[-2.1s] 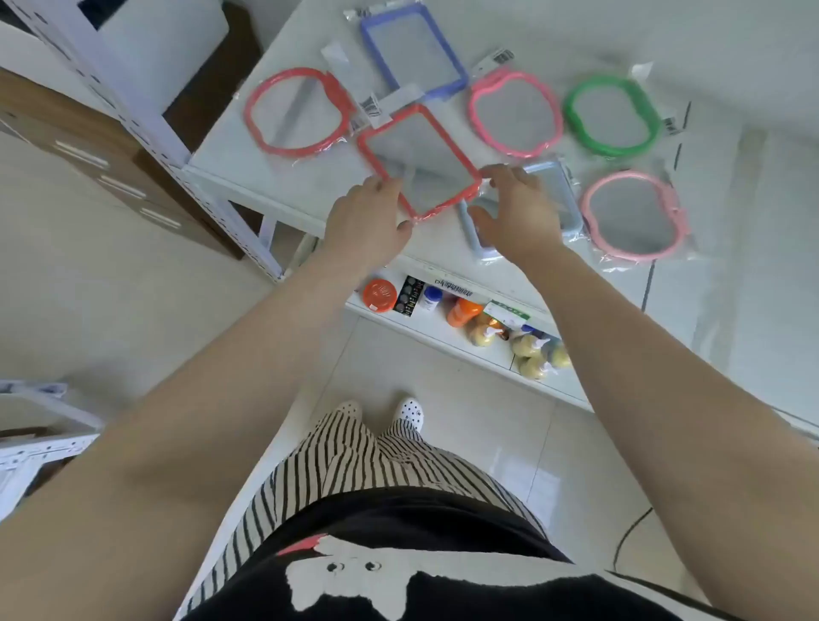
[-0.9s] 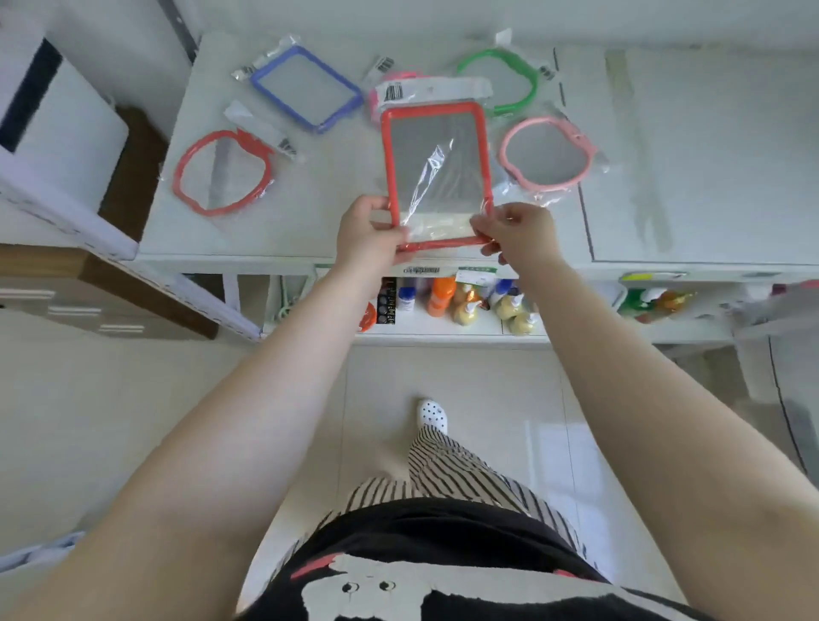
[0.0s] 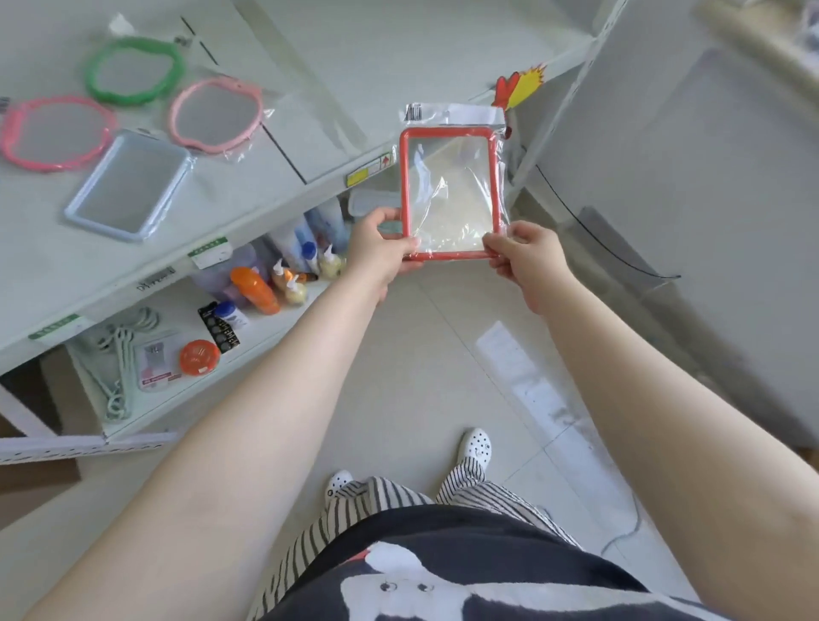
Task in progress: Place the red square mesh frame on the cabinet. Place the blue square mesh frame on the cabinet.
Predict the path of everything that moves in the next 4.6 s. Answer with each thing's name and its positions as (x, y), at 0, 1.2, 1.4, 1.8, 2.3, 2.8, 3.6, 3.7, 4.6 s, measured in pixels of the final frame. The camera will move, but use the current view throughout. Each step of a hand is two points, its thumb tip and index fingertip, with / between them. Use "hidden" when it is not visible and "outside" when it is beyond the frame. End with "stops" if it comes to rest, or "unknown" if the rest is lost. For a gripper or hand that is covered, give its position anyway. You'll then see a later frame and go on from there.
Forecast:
red rectangular frame: (450, 193) outside outside outside outside outside stops
left hand: (415, 243)/(407, 216) (528, 28)/(520, 9) (524, 9)/outside outside outside outside (448, 88)/(421, 68) (433, 112)/(403, 89) (246, 334)/(222, 323)
right hand: (486, 241)/(495, 245) (585, 16)/(590, 19) outside outside outside outside (492, 37)/(469, 18) (477, 55)/(450, 35) (272, 264)/(241, 261)

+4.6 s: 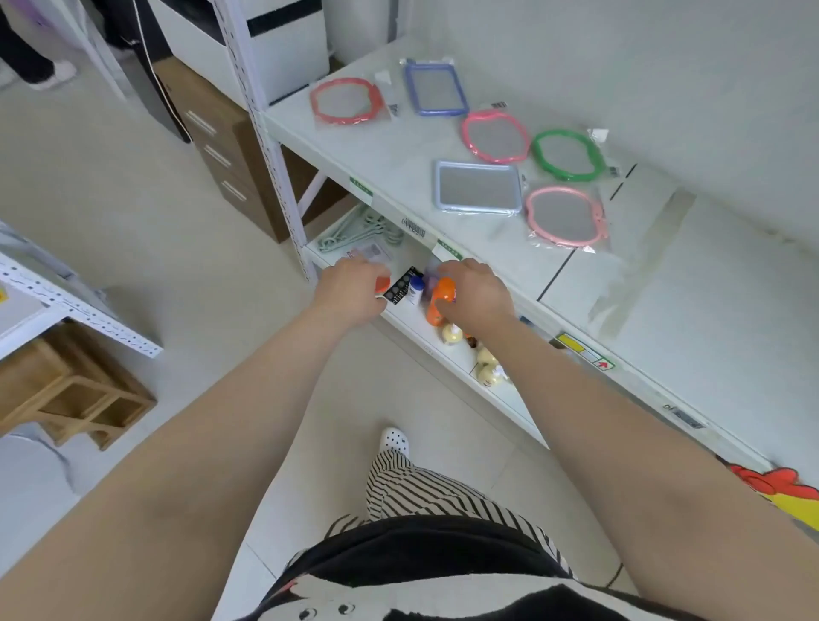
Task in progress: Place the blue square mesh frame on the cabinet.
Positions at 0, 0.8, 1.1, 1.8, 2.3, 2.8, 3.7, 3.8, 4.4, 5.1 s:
light blue rectangular frame: (477, 187) (477, 187) (477, 187) (475, 187) (440, 163) (435, 196) (594, 445) (624, 467) outside outside
left hand: (380, 298)/(386, 279) (353, 167)/(365, 151) (364, 144)/(383, 132) (445, 162)/(445, 161) (403, 158)/(413, 157) (397, 187)/(407, 185) (534, 411)/(549, 407) (561, 431)/(577, 428) (745, 502)/(761, 504) outside
right hand: (445, 297)/(440, 275) (397, 181)/(405, 161) (403, 185)/(422, 173) (460, 196)/(484, 214) (418, 181)/(411, 183) (400, 223)/(397, 228) (545, 485)/(545, 528) (575, 507)/(579, 550) (768, 589)/outside outside

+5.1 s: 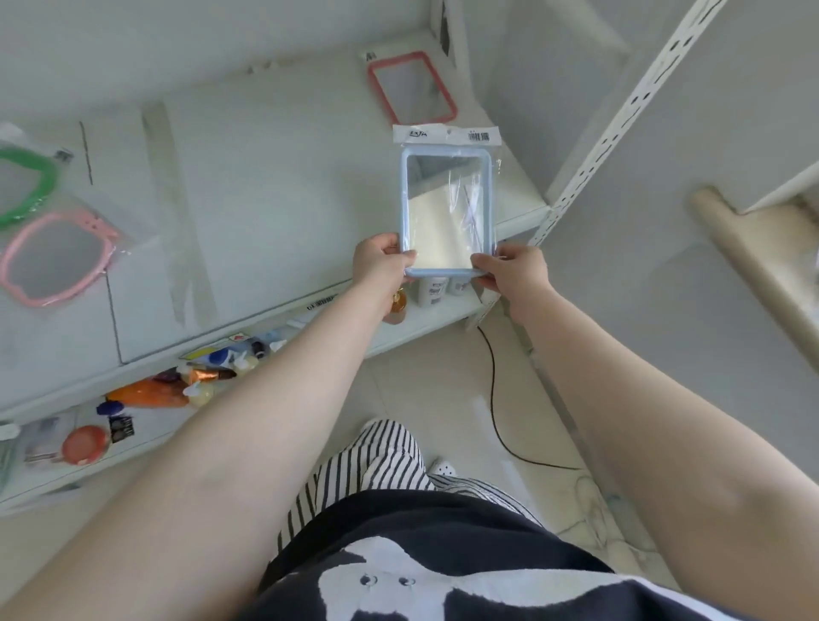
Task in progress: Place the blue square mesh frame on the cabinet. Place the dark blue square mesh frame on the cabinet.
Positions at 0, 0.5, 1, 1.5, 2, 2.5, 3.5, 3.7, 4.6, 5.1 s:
light blue rectangular frame: (447, 210) (397, 132) (345, 103) (341, 101) (342, 114) stops
left hand: (414, 256)/(412, 245) (379, 176)/(375, 165) (335, 133)/(301, 121) (328, 129)/(305, 117) (339, 141)/(310, 131) (352, 147)/(312, 118) (322, 216)/(307, 186) (287, 258)/(270, 227) outside outside
right hand: (475, 262)/(482, 272) (439, 171)/(441, 163) (391, 127)/(394, 123) (381, 119)/(382, 122) (388, 116)/(401, 100) (382, 125)/(395, 110) (359, 182)/(357, 156) (335, 221)/(325, 196) (17, 530)/(20, 517) outside

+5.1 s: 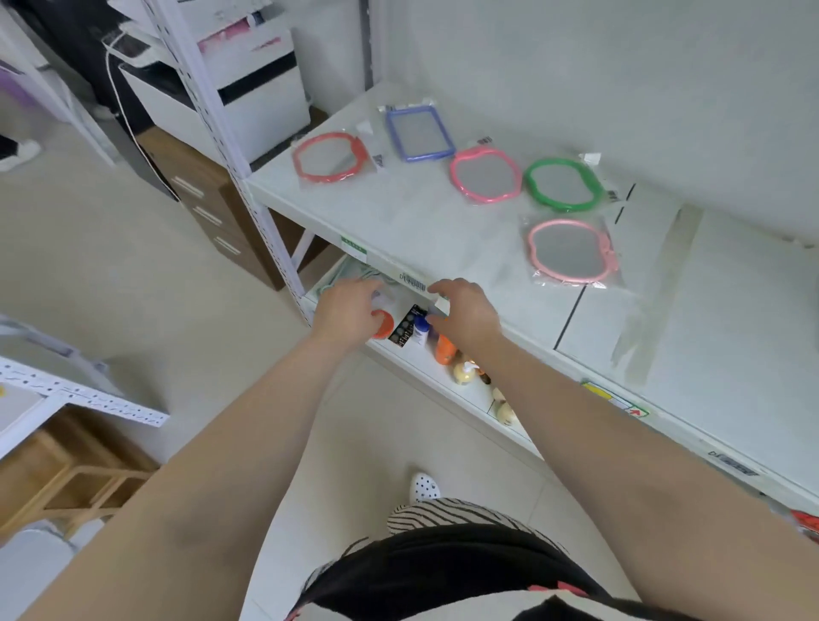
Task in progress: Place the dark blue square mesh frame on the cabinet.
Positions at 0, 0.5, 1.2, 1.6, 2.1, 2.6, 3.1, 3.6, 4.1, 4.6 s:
dark blue rectangular frame: (420, 132) (420, 132) (420, 132) (419, 134) (411, 131) (412, 125) (398, 227) (432, 404) outside outside
left hand: (374, 310)/(384, 285) (363, 235)/(369, 211) (362, 160)/(371, 144) (401, 145)/(393, 149) (387, 138)/(391, 134) (368, 140)/(372, 133) (339, 236)/(345, 226) (372, 390)/(384, 381) outside outside
right hand: (437, 314)/(429, 290) (403, 239)/(405, 218) (411, 161)/(424, 149) (429, 142)/(445, 132) (428, 140)/(431, 135) (416, 147)/(430, 144) (376, 263)/(384, 268) (389, 454)/(394, 466) outside outside

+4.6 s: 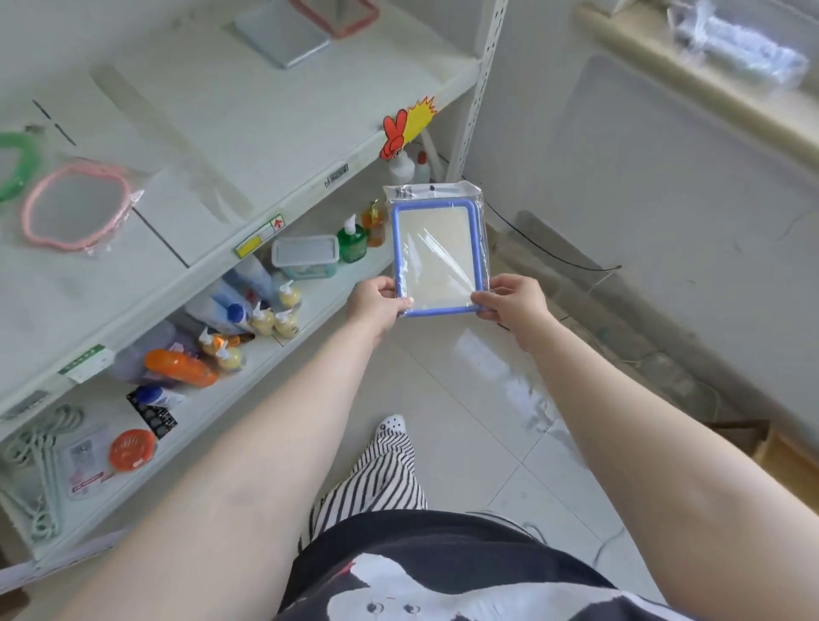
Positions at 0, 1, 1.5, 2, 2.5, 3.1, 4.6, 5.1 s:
dark blue rectangular frame: (439, 257) (400, 60) (272, 65) (257, 82) (229, 66) (228, 56) (230, 65) (230, 65)
left hand: (410, 303)/(404, 292) (395, 108)/(383, 95) (278, 106)/(269, 109) (274, 124)/(252, 113) (241, 105)/(218, 96) (238, 90)/(212, 83) (307, 128)/(285, 110) (291, 218)/(273, 204)
right hand: (472, 298)/(481, 295) (441, 96)/(442, 95) (321, 79)/(316, 74) (310, 100)/(299, 84) (274, 76)/(268, 63) (267, 55)/(270, 53) (329, 88)/(311, 78) (315, 174)/(296, 169)

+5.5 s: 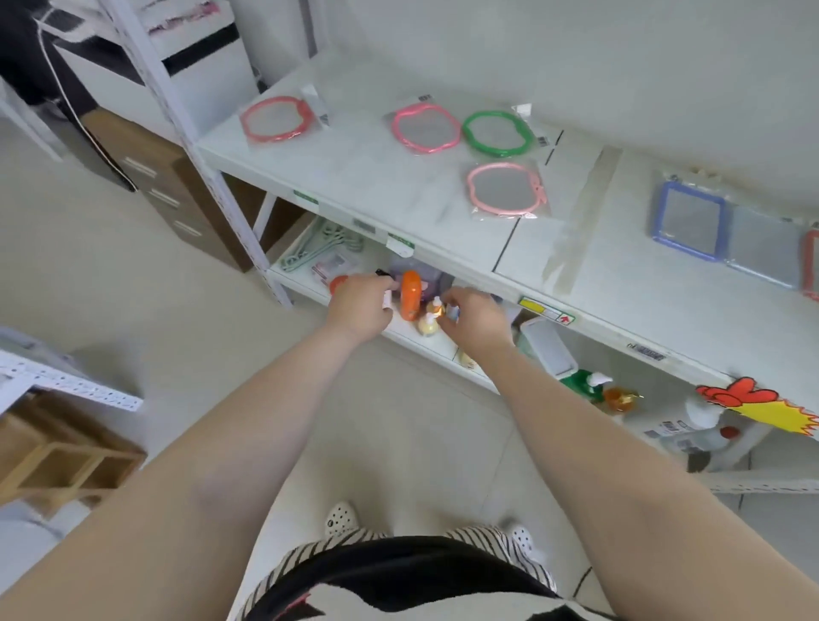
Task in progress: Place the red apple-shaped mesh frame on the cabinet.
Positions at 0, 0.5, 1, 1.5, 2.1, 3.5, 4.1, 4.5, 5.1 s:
red apple-shaped frame: (276, 119) (276, 119) (276, 119) (276, 119) (276, 120) (306, 223) (398, 338) (498, 382) (675, 446)
left hand: (385, 307)/(396, 290) (282, 273)/(295, 252) (247, 190)/(258, 176) (244, 127)/(253, 112) (249, 120)/(255, 100) (268, 198)/(274, 190) (359, 312)/(366, 306) (457, 349)/(466, 341) (630, 407)/(633, 398)
right hand: (444, 313)/(441, 306) (337, 276)/(338, 262) (301, 190)/(303, 177) (288, 147)/(298, 138) (266, 136)/(290, 141) (270, 241)/(264, 247) (371, 371)/(353, 374) (476, 419)/(455, 420) (670, 495)/(652, 498)

